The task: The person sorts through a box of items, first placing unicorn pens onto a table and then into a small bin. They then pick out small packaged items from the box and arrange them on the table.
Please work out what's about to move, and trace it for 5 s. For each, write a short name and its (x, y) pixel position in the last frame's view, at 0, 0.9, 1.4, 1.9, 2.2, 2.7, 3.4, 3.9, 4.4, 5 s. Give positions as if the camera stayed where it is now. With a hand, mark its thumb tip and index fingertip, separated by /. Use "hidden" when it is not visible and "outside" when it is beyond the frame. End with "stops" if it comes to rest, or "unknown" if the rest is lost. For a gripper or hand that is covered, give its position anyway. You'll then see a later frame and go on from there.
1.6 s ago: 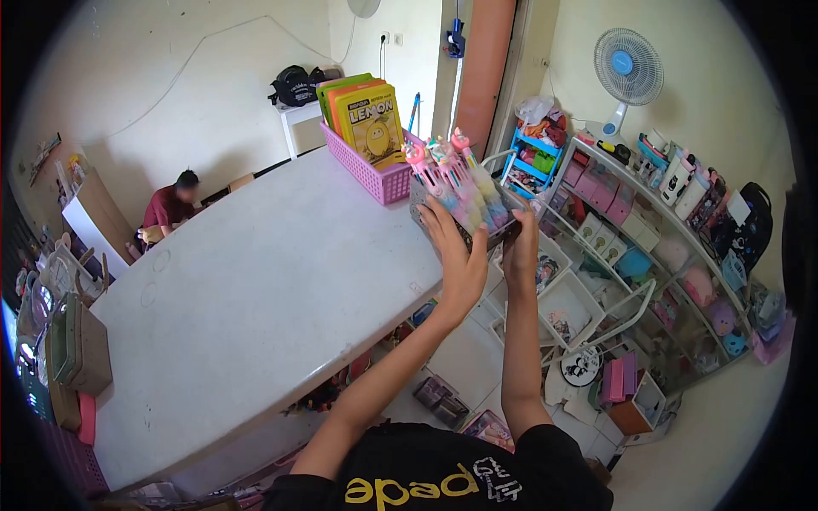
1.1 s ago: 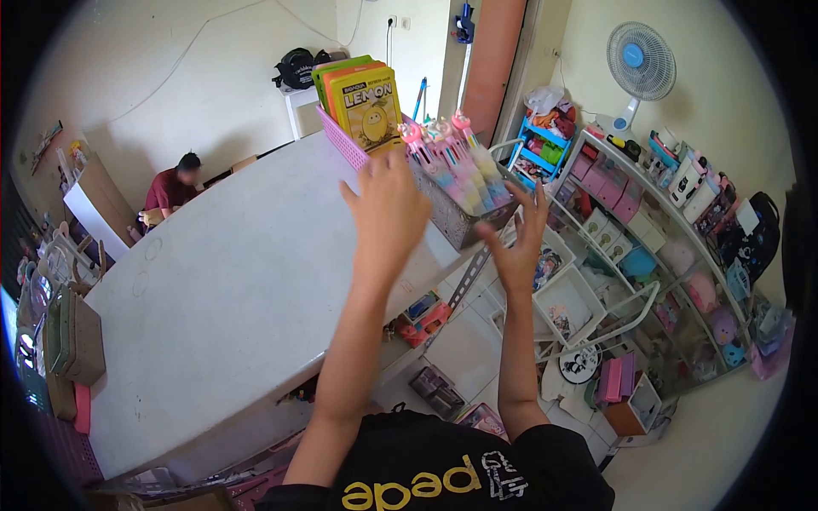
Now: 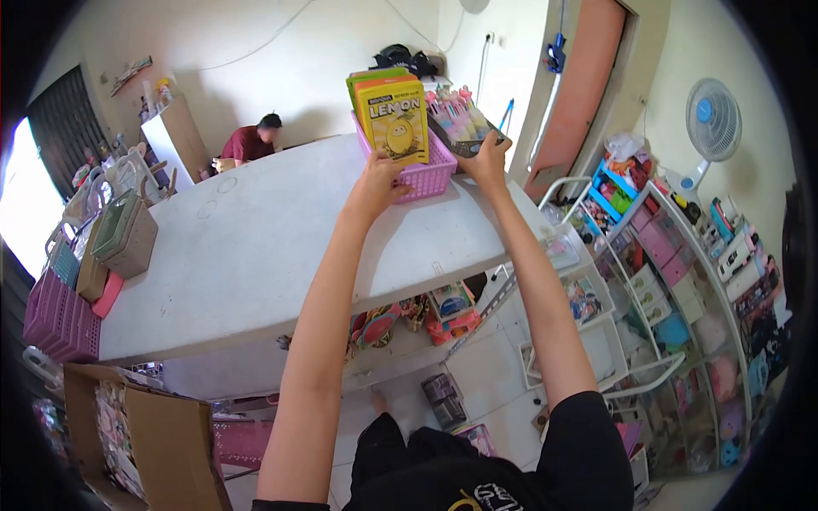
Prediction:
gray bin of unicorn pens: (460, 126) (391, 193) hidden hidden hidden hidden hidden hidden hidden hidden
pink correction tape pack: hidden hidden (134, 468) (134, 468) (134, 468) (131, 476) (98, 309) (154, 305) (144, 320) (149, 308)
white correction tape pack: hidden hidden (135, 486) (135, 486) (135, 486) (135, 486) (135, 486) (138, 488) (114, 481) (84, 397)
left hand: (410, 190)/(405, 173) (124, 484)/(102, 473) unknown
right hand: (449, 154)/(489, 133) (291, 266)/(289, 240) (96, 474)/(83, 465) (102, 422)/(95, 413) (111, 431)/(104, 419) (131, 480)/(112, 460) (94, 328)/(88, 313) (148, 315)/(140, 310) (130, 332)/(130, 316) (93, 396)/(71, 376)

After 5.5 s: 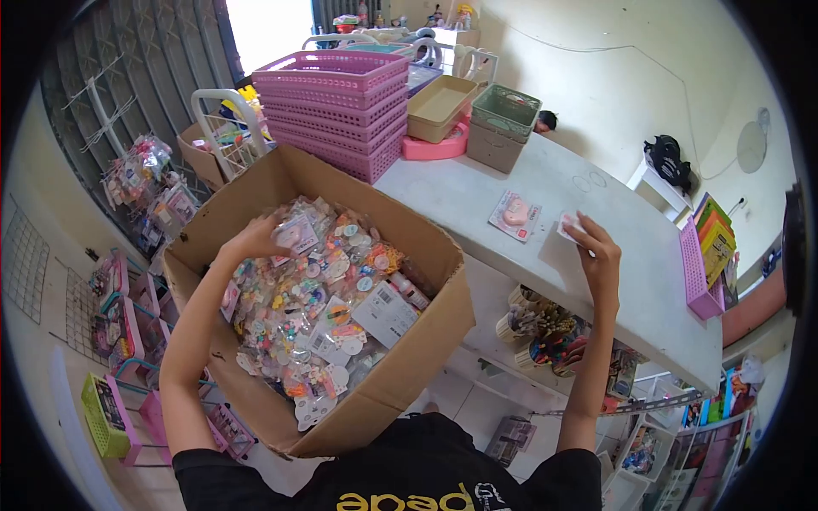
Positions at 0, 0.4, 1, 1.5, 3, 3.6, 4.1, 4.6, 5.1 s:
white correction tape pack: (571, 229) (557, 243) stops
peach-pink correction tape pack: (295, 235) (297, 236) (282, 240) (330, 210) (582, 263) stops
blue correction tape pack: (385, 314) (385, 314) (385, 314) (385, 314) (419, 264) (537, 211) stops
cream correction tape pack: (329, 344) (329, 344) (329, 344) (329, 344) hidden (346, 321) (339, 228) (531, 201) (562, 225)
left hand: (290, 256)/(280, 220) (289, 265)/(280, 227) (278, 246)/(271, 232) (306, 204)/(302, 202) (339, 273)/(340, 256) (333, 299)/(325, 306) (313, 242)/(309, 237) (373, 321)/(372, 312) (378, 350)/(395, 334)
right hand: (581, 240)/(569, 223) (545, 268)/(551, 248) (439, 261)/(437, 215) (387, 254)/(402, 184) (420, 260)/(392, 233) (540, 223)/(548, 200) (380, 267)/(377, 201) (537, 209)/(534, 183) (560, 228)/(566, 207)

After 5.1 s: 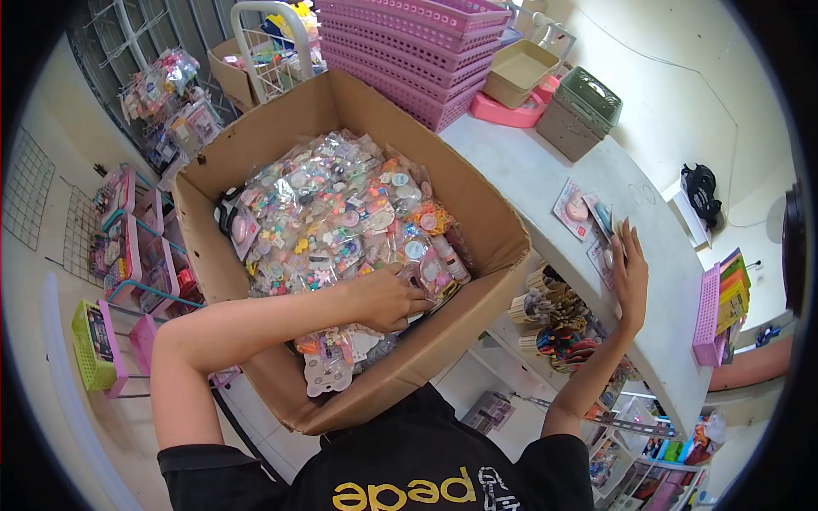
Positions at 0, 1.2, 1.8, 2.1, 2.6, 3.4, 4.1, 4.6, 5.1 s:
pink correction tape pack: (435, 291) (394, 260) (651, 206) (620, 219) (606, 214) hidden hidden hidden hidden
pink bunny-card accessory pack: hidden hidden hidden hidden (298, 352) (588, 171) (505, 155) stops
pink and white bunny-card pack: hidden hidden hidden hidden hidden (286, 305) (290, 265) (440, 152) (509, 137)
hair accessory pack with red-dotted card: hidden hidden hidden hidden hidden (259, 254) (264, 212) (278, 246) (290, 277)
left hand: (406, 319)/(427, 304) (359, 218)/(345, 218) (316, 400)/(298, 380) (314, 382)/(308, 380) (283, 362)/(253, 342) (257, 311)/(248, 308) (272, 264)/(282, 253) (250, 239)/(262, 235) (299, 280)/(289, 285)
right hand: (617, 240)/(626, 219) (403, 288)/(420, 220) (655, 226)/(666, 211) (624, 244)/(630, 223) (604, 225)/(611, 198) (576, 199)/(589, 151) (341, 302)/(297, 209) (469, 209)/(456, 115) (533, 169)/(519, 106)

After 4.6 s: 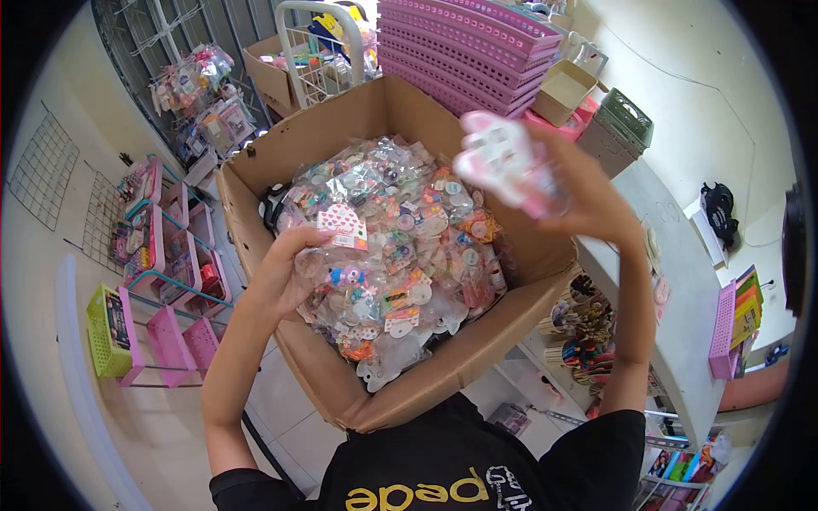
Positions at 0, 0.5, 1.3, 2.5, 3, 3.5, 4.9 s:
pink and white bunny-card pack: (511, 164) (555, 154) (559, 160) stops
pale pink correction tape pack: (289, 227) (289, 227) (289, 227) (289, 227) (289, 227) (289, 227) (675, 271)
hair accessory pack with red-dotted card: (340, 243) (344, 275) (343, 264) stops
left hand: (316, 232)/(329, 230) (360, 278)/(348, 282) (404, 355)/(412, 355) (428, 307)/(447, 296) (437, 300)/(452, 291) (264, 194)/(279, 182) (364, 147)/(368, 142)
right hand: (534, 217)/(527, 131) (575, 184)/(565, 125) (511, 264)/(512, 235) (512, 267)/(506, 247) (514, 265)/(511, 238) (515, 221)/(521, 222) (676, 267)/(691, 263)

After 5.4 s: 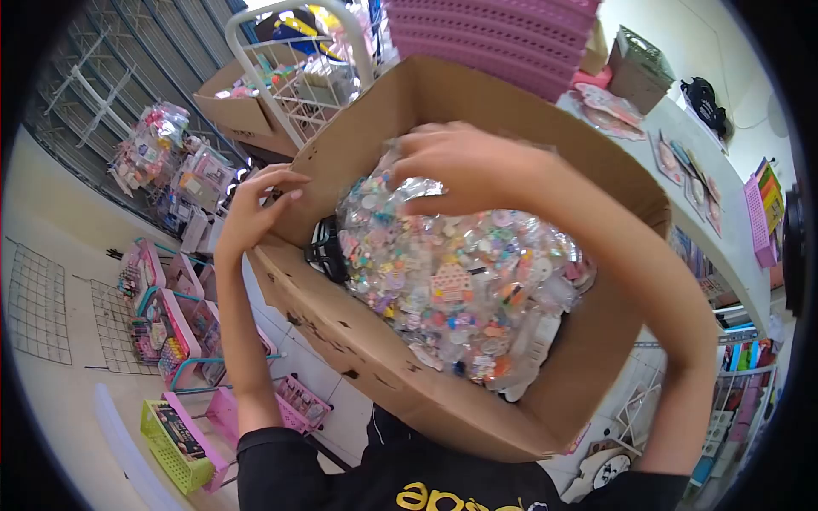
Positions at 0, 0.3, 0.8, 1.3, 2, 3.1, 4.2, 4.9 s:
left hand: (294, 192)/(302, 179) (291, 184)/(302, 173) (286, 181)/(300, 174) (286, 182)/(299, 176) (364, 248)/(371, 222) (392, 177)/(401, 174) (395, 118)/(390, 116) (412, 134)/(408, 130)
right hand: (412, 213)/(404, 182) (393, 247)/(385, 208) (463, 320)/(455, 286) (413, 294)/(387, 269) (495, 323)/(456, 301) (498, 319)/(457, 305) (485, 223)/(450, 148) (404, 303)/(424, 226)

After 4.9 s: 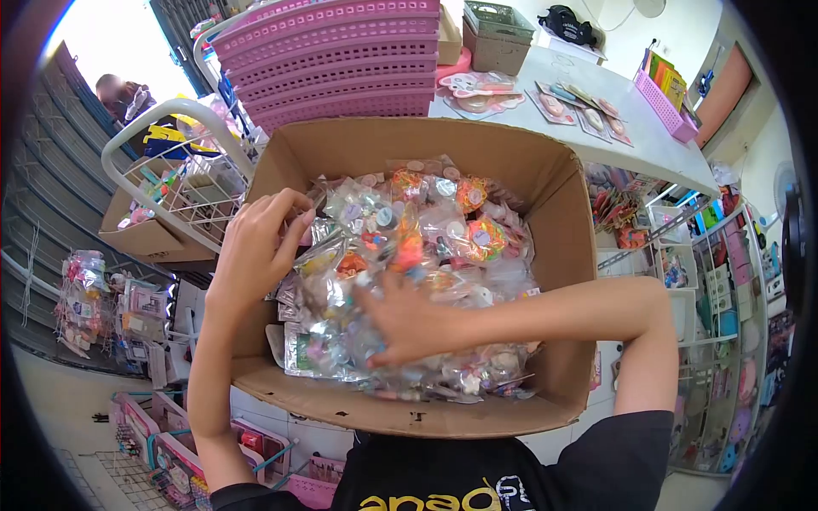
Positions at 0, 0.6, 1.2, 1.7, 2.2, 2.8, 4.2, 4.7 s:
small frosted plastic bottle: hidden hidden (436, 223) (419, 228) (463, 196) (547, 100) hidden hidden
small clear bottle with white cap: hidden hidden hidden hidden hidden hidden (593, 118) (536, 69)
small translucent plastic container: hidden hidden hidden hidden hidden hidden (526, 221) (533, 157)
left hand: (306, 218)/(301, 214) (408, 243)/(417, 211) (370, 310)/(375, 280) (392, 304)/(381, 268) (418, 319)/(439, 257) (383, 356)/(378, 331) (511, 232)/(525, 206) (518, 179)/(532, 129)
right hand: (374, 361)/(356, 287) (473, 188)/(477, 179) (471, 199)/(455, 191) (447, 236)/(428, 217) (478, 212)/(456, 180) (555, 108)/(559, 94) (595, 125)/(600, 112) (534, 78)/(530, 67)

